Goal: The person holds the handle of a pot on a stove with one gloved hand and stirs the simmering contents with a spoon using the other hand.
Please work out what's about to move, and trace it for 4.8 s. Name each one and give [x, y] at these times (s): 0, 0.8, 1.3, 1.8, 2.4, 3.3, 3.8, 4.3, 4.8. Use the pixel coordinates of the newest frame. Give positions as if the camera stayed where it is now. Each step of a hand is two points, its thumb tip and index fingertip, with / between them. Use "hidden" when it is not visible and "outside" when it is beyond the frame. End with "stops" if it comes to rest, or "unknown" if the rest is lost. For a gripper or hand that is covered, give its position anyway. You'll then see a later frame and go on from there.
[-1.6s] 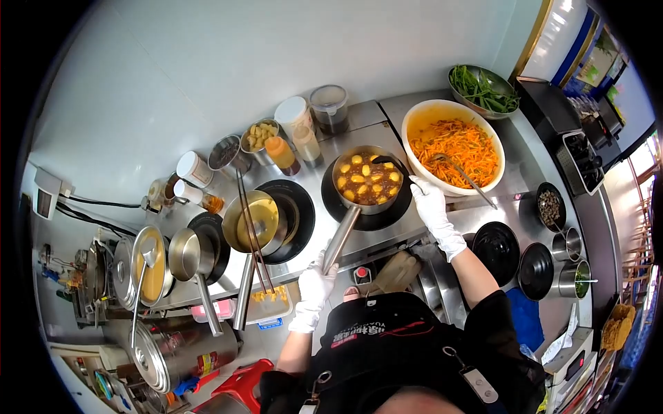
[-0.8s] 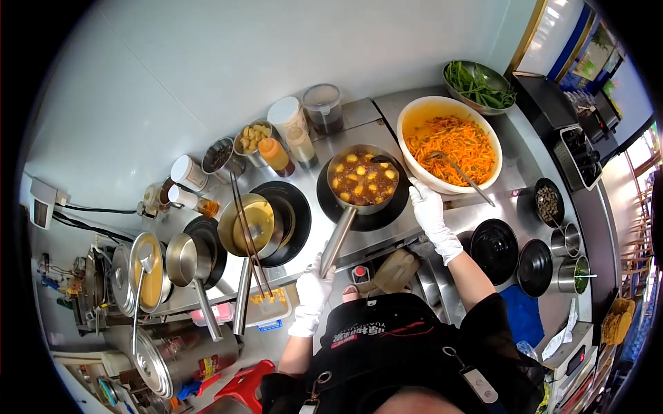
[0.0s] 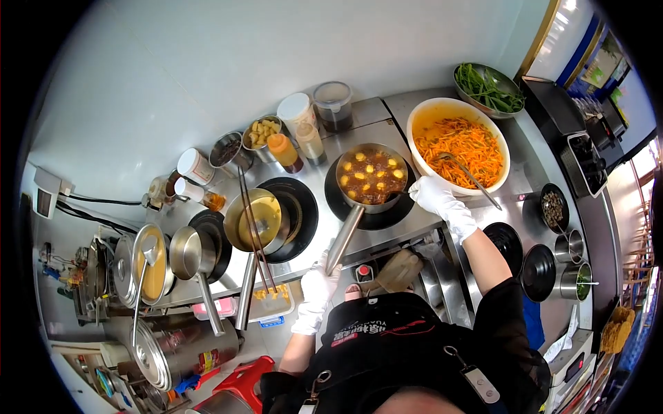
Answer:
black serving spoon: [399, 193] [362, 193] [398, 180] [397, 195] [365, 198] [403, 167] [404, 162] stops
right hand: [412, 194]/[413, 195] [368, 200]/[368, 194] [410, 188]/[408, 182] [409, 198]/[408, 196] [372, 204]/[373, 197] [418, 187]/[419, 179] [419, 181]/[419, 174] [418, 178]/[419, 171] [415, 176]/[416, 170]

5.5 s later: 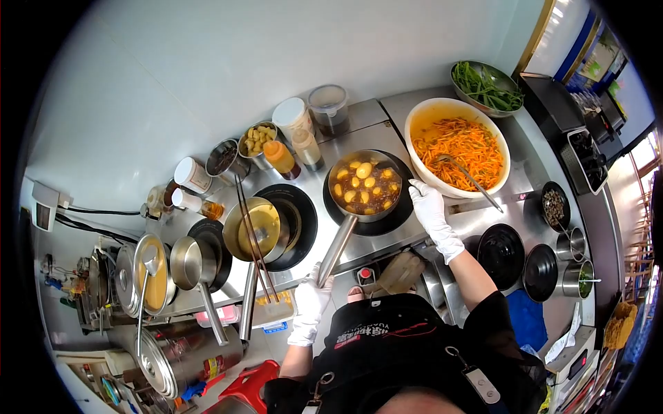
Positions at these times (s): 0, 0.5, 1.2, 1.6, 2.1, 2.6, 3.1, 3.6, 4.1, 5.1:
black serving spoon: [398, 174] [391, 181] [382, 188] [388, 178] [388, 185] [381, 188] [368, 196] [367, 193] [399, 175] [385, 203]
left hand: [331, 278]/[317, 264] [331, 277]/[317, 263] [332, 278]/[317, 264] [331, 278]/[317, 263] [332, 278]/[317, 264] [332, 280]/[318, 266] [336, 280]/[322, 266] [334, 277]/[320, 263] [338, 277]/[323, 264] [289, 294]/[283, 285]
right hand: [411, 188]/[413, 181] [399, 194]/[401, 187] [391, 205]/[395, 201] [403, 200]/[405, 192] [399, 201]/[401, 195] [393, 207]/[395, 200] [382, 213]/[384, 208] [383, 209]/[384, 205] [411, 199]/[414, 192] [426, 236]/[420, 241]

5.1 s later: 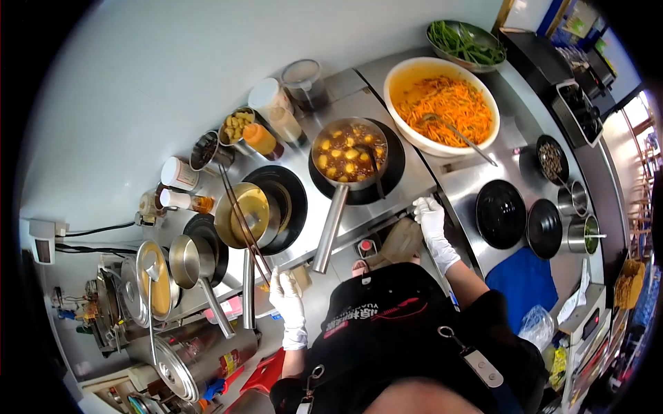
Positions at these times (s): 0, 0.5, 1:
left hand: [284, 275]/[278, 267] [258, 294]/[256, 284] [254, 291]/[253, 281]
right hand: [419, 198]/[414, 204] [385, 222]/[382, 231] [384, 218]/[378, 229]

